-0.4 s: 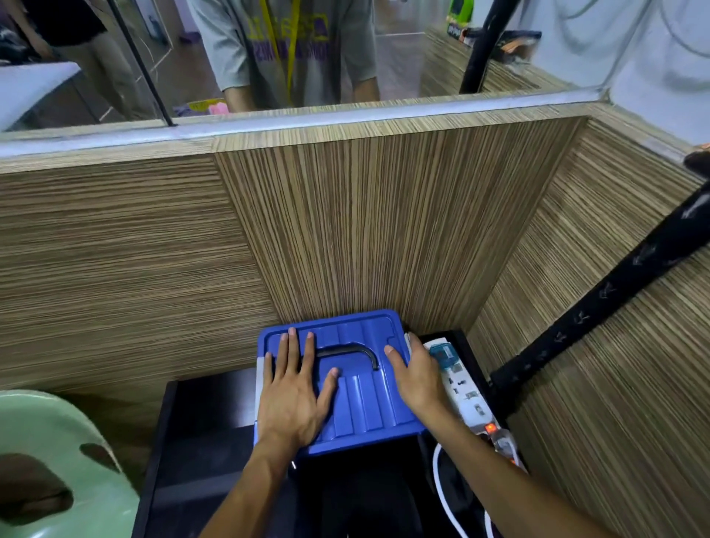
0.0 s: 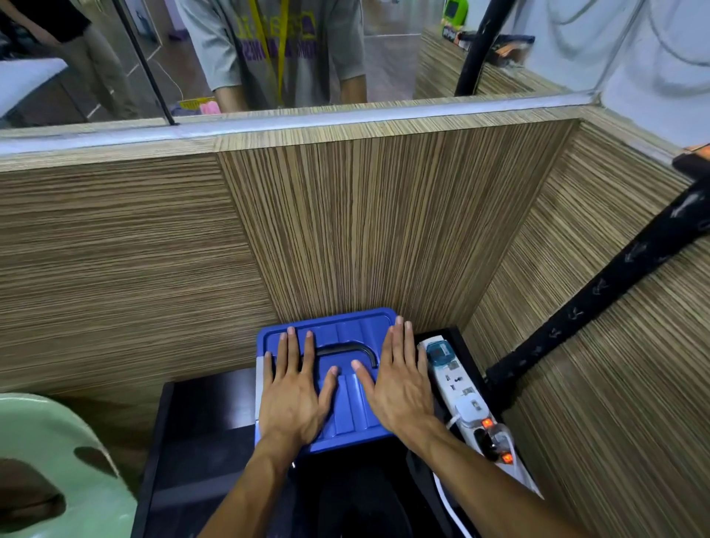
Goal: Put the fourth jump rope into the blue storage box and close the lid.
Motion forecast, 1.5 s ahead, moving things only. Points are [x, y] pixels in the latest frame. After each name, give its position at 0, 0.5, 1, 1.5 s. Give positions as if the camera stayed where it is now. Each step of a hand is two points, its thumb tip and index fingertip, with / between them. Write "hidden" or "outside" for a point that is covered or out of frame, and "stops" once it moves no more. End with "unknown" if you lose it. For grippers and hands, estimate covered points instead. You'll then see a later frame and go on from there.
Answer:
right hand: [359, 358]/[395, 327] [346, 373]/[348, 334] [349, 369]/[349, 331] [346, 358]/[347, 322]

